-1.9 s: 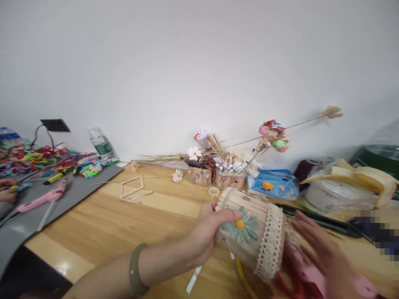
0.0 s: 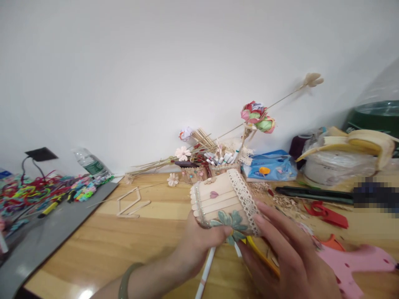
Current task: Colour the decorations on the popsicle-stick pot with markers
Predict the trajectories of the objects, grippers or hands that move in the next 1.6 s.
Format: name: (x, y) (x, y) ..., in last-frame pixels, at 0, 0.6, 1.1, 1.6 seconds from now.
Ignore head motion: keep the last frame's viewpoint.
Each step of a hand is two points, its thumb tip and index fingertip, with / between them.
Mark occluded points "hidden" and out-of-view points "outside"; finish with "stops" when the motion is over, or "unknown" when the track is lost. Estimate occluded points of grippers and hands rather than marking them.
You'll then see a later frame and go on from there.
left hand: (236, 229)/(230, 193) (240, 238)/(238, 205) stops
right hand: (250, 238)/(255, 216) (252, 236)/(252, 219) (250, 238)/(254, 220) (251, 238)/(246, 221)

